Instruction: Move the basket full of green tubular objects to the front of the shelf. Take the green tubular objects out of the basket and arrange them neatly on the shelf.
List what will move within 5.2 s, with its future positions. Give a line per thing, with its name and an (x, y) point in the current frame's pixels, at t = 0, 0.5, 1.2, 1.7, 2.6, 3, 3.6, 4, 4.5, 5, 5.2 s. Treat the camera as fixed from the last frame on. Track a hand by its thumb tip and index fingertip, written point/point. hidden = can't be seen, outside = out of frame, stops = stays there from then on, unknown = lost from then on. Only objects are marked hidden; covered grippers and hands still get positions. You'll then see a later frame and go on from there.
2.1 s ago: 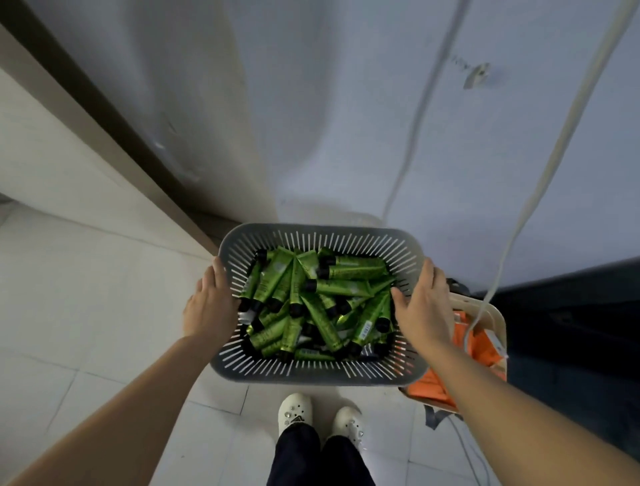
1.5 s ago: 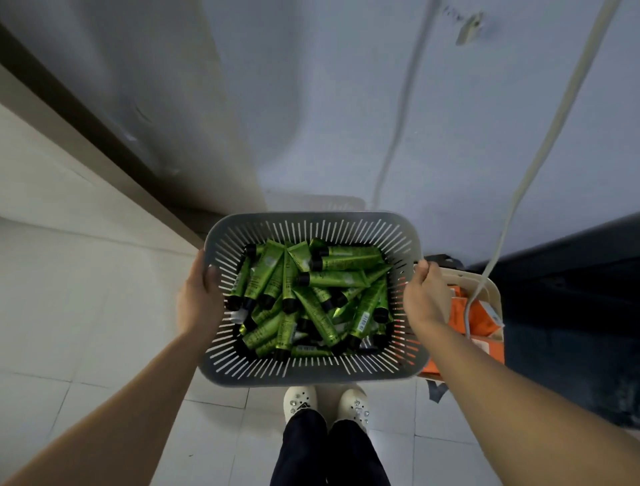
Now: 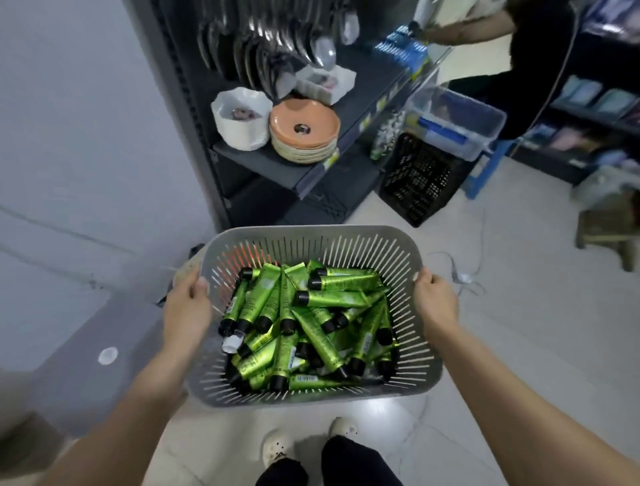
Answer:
gray slotted plastic basket: (314, 317) (478, 276) outside outside outside outside outside outside outside outside outside
left hand: (200, 279)/(200, 262) (397, 207)/(403, 197) (596, 146)/(596, 146) outside outside outside outside outside outside outside outside
right hand: (429, 267)/(422, 280) (616, 270)/(586, 288) outside outside outside outside outside outside outside outside outside

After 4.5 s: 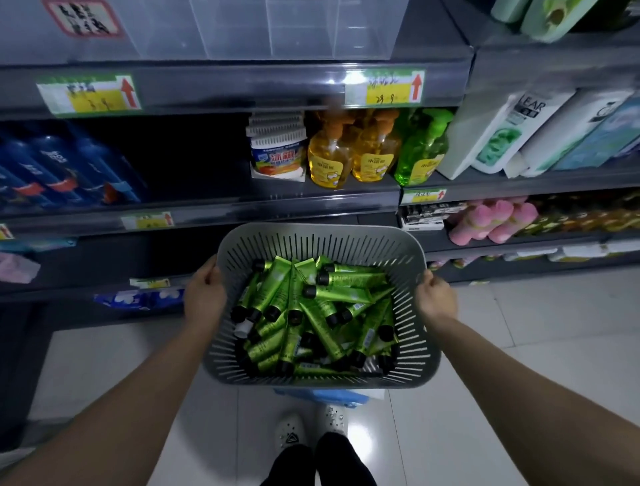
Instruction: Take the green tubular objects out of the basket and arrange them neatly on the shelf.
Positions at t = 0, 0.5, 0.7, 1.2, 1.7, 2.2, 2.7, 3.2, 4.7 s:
green tube with black cap: (295, 294) (295, 294) (295, 294) (295, 294) (292, 301) (263, 256) (228, 183) (250, 44) outside
green tube with black cap: (323, 333) (323, 333) (323, 333) (323, 333) (320, 319) (297, 263) (276, 192) (311, 82) outside
left hand: (215, 268)/(216, 254) (242, 275)/(218, 255) (263, 286)/(245, 250) (307, 311)/(298, 286) (302, 327)/(297, 316) (267, 270)/(266, 268) (177, 200)/(181, 188) outside outside
right hand: (429, 269)/(425, 284) (409, 272)/(426, 273) (364, 296)/(379, 265) (310, 335)/(326, 309) (320, 324)/(323, 316) (275, 253)/(292, 264) (212, 190)/(216, 187) (213, 7)/(235, 7) outside

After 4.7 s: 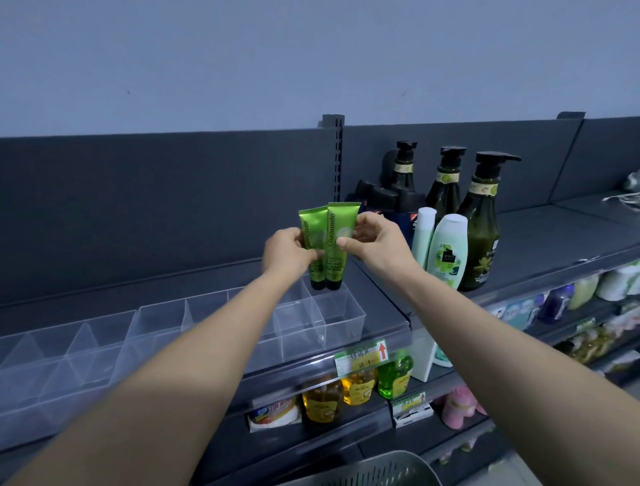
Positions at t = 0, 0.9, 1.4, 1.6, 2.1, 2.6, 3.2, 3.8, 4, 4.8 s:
green tube with black cap: (315, 246) (311, 263) (313, 262) (313, 263) (314, 246) stops
green tube with black cap: (339, 245) (328, 260) (325, 272) stops
left hand: (325, 252)/(315, 247) (312, 265)/(311, 267) (311, 266)/(315, 264) (306, 269)/(314, 263) (299, 301)/(289, 279) (310, 484)/(313, 451) outside outside outside outside
right hand: (336, 242)/(344, 230) (325, 261)/(330, 251) (323, 273)/(326, 260) (326, 277)/(328, 260) (353, 307)/(360, 279) (377, 471)/(377, 434) outside outside outside outside

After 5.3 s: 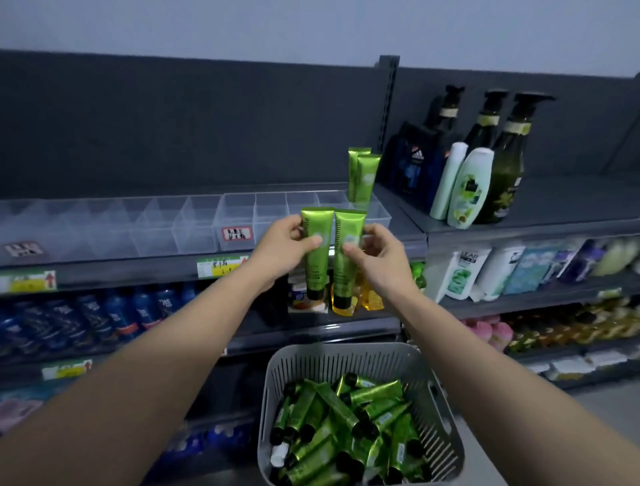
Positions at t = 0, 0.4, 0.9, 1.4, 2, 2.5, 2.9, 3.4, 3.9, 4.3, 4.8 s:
green tube with black cap: (317, 253) (310, 175) (320, 157) (323, 180) (325, 184) (327, 183) (327, 173) stops
green tube with black cap: (347, 258) (349, 179) (340, 154) (334, 166) (329, 185) (332, 185) (332, 191) stops
left hand: (322, 240)/(323, 227) (317, 160)/(317, 153) (324, 149)/(325, 135) (321, 173)/(323, 167) (319, 182)/(323, 174) (319, 183)/(324, 177) (310, 187)/(308, 176) (324, 249)/(323, 223) (314, 383)/(314, 357) (304, 430)/(305, 410) (312, 413)/(309, 397)
right hand: (340, 243)/(349, 235) (345, 168)/(355, 164) (340, 149)/(344, 139) (336, 163)/(338, 155) (330, 181)/(334, 176) (336, 183)/(339, 179) (342, 195)/(346, 187) (356, 264)/(360, 243) (358, 391)/(363, 359) (350, 418)/(354, 393) (339, 410)/(343, 399)

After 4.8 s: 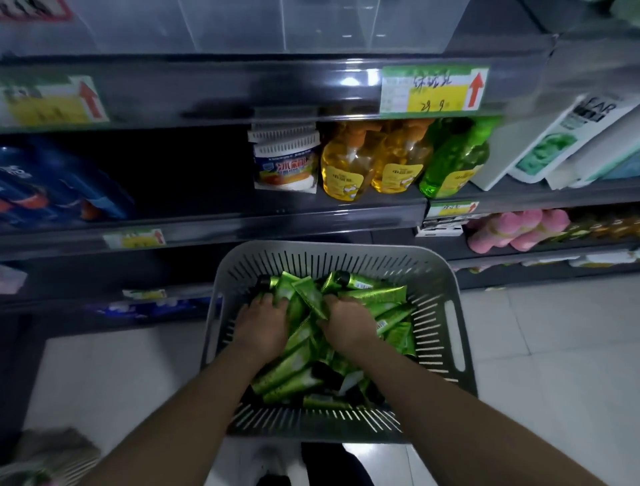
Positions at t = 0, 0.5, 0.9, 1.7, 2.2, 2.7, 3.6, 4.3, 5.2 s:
green tube with black cap: (283, 294) (283, 300) (270, 299) (4, 9) outside outside outside outside outside
green tube with black cap: (313, 300) (310, 299) (303, 289) outside hidden outside outside outside outside
left hand: (285, 318)/(284, 296) (290, 314)/(287, 307) (283, 300)/(282, 270) outside unknown
right hand: (319, 318)/(327, 302) (313, 316)/(319, 300) (288, 280)/(299, 274) outside unknown

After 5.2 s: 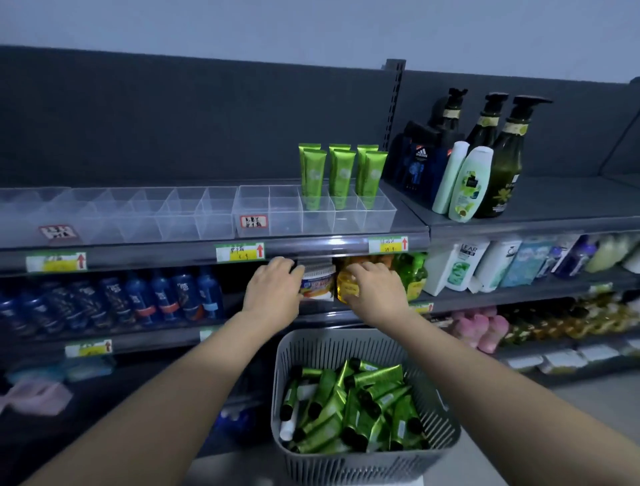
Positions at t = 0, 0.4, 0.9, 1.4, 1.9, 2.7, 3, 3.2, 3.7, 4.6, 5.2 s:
green tube with black cap: hidden hidden hidden (331, 431) (329, 428) (289, 361) (283, 309) (284, 257) (274, 160) (279, 172) (280, 172)
green tube with black cap: hidden hidden hidden (351, 408) (347, 404) (317, 355) (307, 311) (306, 263) (294, 174) (285, 163) (282, 179)
left hand: (302, 291)/(301, 262) (301, 376)/(306, 352) (313, 416)/(315, 407) (314, 436)/(311, 434) (325, 439)/(319, 434) (297, 355)/(294, 343) (289, 299)/(290, 294) (290, 246)/(290, 237) (276, 157)/(274, 148) (279, 171)/(280, 166) (274, 180)/(278, 174)
right hand: (344, 293)/(347, 265) (357, 375)/(360, 347) (362, 417)/(364, 400) (349, 417)/(352, 400) (339, 413)/(349, 407) (314, 341)/(330, 346) (304, 296)/(307, 297) (305, 250)/(310, 245) (292, 159)/(305, 152) (284, 156)/(289, 152) (283, 171)/(288, 170)

